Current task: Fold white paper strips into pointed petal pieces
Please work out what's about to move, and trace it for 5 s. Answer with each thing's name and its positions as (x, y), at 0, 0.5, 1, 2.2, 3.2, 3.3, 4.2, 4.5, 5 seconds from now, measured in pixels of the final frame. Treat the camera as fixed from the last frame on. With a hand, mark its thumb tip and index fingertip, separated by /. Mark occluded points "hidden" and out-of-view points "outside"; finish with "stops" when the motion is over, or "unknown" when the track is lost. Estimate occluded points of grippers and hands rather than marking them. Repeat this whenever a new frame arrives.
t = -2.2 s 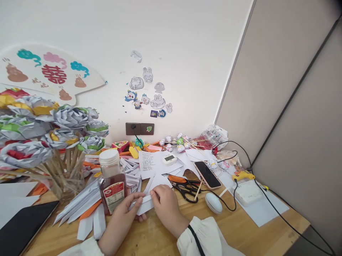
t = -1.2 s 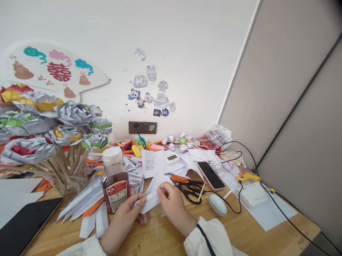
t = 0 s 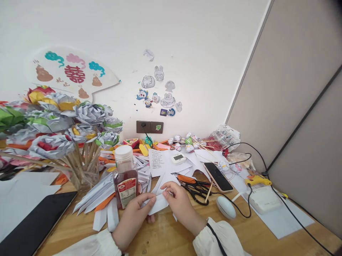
white paper strip: (159, 203) (159, 202) (161, 199) (161, 196) (161, 201) stops
left hand: (159, 197)/(161, 199) (158, 196)/(160, 200) (162, 201)/(158, 208) (156, 195)/(156, 197) (158, 196)/(155, 199) (158, 197)/(156, 198) (162, 201)/(160, 206) (162, 199)/(160, 203) (164, 203)/(161, 204)
right hand: (166, 192)/(161, 190) (168, 190)/(165, 183) (167, 187)/(165, 181) (170, 196)/(166, 199) (170, 198)/(162, 199) (170, 198)/(162, 197) (168, 199)/(163, 199) (170, 197)/(163, 197) (168, 201)/(163, 202)

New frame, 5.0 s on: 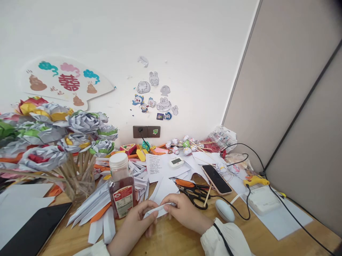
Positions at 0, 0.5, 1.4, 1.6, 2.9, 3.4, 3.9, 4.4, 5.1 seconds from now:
white paper strip: (159, 210) (157, 207) (158, 207) (162, 206) (162, 207) (165, 214) (165, 213) (167, 209) (168, 203)
left hand: (162, 210)/(160, 212) (158, 205)/(159, 205) (156, 207)/(158, 205) (157, 206)/(159, 204) (160, 208)/(156, 216) (164, 218)/(159, 228) (164, 219)/(158, 231) (164, 215)/(163, 227) (159, 208)/(157, 224)
right hand: (166, 208)/(161, 209) (167, 203)/(161, 203) (164, 208)/(162, 205) (163, 209)/(162, 203) (169, 204)/(169, 205) (171, 208)/(168, 204) (171, 200)/(165, 201) (173, 193)/(170, 191) (177, 188)/(175, 185)

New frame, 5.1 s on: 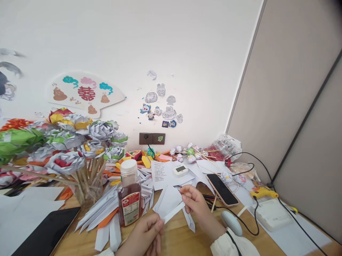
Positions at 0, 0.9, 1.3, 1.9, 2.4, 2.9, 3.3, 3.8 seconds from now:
white paper strip: (174, 212) (176, 213) (175, 214) hidden hidden (195, 219) stops
white paper strip: (169, 200) (169, 200) (169, 200) (169, 200) (167, 203) (168, 209) (167, 209) (166, 223)
left hand: (165, 216)/(163, 233) (167, 217)/(164, 234) (168, 217)/(164, 235) (168, 218)/(164, 234) (164, 216)/(163, 215) (159, 216)/(160, 208) (161, 218)/(161, 205) (168, 222)/(171, 209)
right hand: (182, 196)/(181, 193) (212, 188)/(217, 187) (182, 196)/(182, 206) (172, 193)/(169, 188) (169, 219)/(164, 201) (173, 228)/(169, 211) (177, 206)/(173, 210) (165, 215)/(161, 220)

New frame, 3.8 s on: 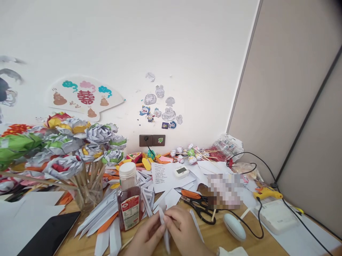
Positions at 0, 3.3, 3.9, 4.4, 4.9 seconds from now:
right hand: (165, 219)/(161, 224) (165, 204)/(166, 219) (166, 206)/(172, 221) (164, 208)/(169, 221) (166, 205)/(161, 219)

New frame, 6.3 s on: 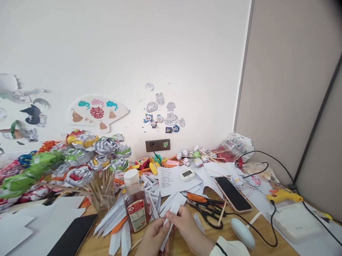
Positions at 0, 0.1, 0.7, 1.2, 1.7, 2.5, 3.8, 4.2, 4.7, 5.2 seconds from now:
white paper strip: (169, 223) (170, 222) (172, 218) (173, 218) (175, 219) (176, 222) (169, 229) (168, 231) (165, 226) (166, 228)
left hand: (172, 219)/(172, 232) (170, 218)/(171, 232) (171, 219)/(170, 233) (171, 219)/(171, 233) (172, 221)/(171, 235) (174, 223)/(172, 237) (168, 220)/(173, 222) (168, 216)/(171, 227) stops
right hand: (167, 212)/(166, 212) (168, 210)/(167, 211) (169, 210)/(168, 208) (173, 203)/(172, 210) (177, 201)/(174, 209) (181, 195)/(178, 212) (169, 209)/(172, 218) (169, 211)/(169, 218) (176, 203)/(165, 215) (175, 204)/(166, 218)

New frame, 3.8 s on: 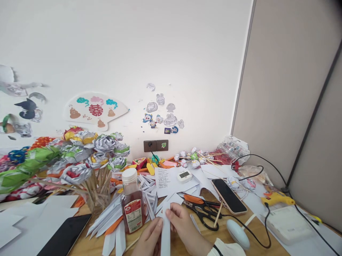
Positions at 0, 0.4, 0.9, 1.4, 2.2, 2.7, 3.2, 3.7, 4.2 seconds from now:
white paper strip: (166, 230) (165, 232) (161, 227) (163, 229) (163, 231) (163, 234) (163, 236) stops
left hand: (165, 221)/(169, 223) (164, 217)/(167, 229) (166, 218)/(166, 230) (168, 221)/(167, 230) (169, 223)/(173, 227) (170, 227)/(171, 231) stops
right hand: (167, 210)/(169, 219) (167, 212)/(165, 219) (173, 203)/(162, 216) (173, 205)/(163, 219) (172, 203)/(168, 222) (169, 208)/(166, 224) stops

